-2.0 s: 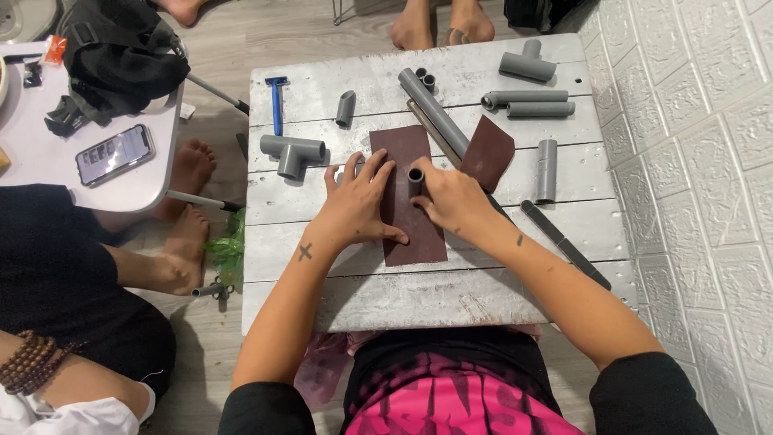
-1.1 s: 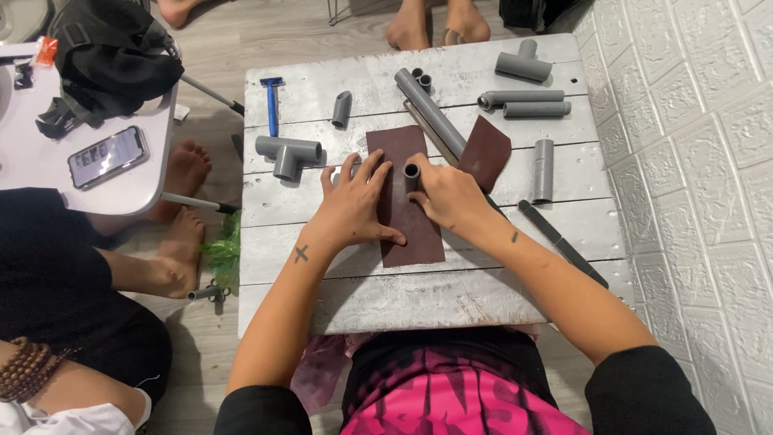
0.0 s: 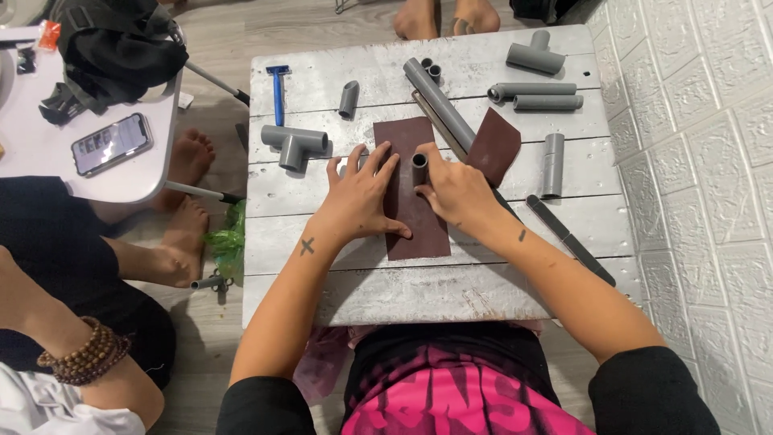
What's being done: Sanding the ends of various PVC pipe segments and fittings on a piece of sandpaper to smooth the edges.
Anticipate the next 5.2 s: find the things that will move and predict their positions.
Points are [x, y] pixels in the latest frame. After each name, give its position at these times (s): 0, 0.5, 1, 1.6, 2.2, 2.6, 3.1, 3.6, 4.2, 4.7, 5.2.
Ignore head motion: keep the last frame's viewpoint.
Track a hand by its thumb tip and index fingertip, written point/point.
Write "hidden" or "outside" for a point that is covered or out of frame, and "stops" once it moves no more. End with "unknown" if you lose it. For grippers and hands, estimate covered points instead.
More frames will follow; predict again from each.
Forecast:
right hand: [423, 188]/[421, 153] [417, 190]/[413, 157] [421, 189]/[420, 155] [422, 194]/[418, 164] [428, 193]/[426, 163] [427, 197]/[426, 167] [427, 197]/[423, 165] [427, 200]/[422, 167] [428, 198]/[424, 173] [423, 198]/[424, 179] [421, 197]/[420, 174]

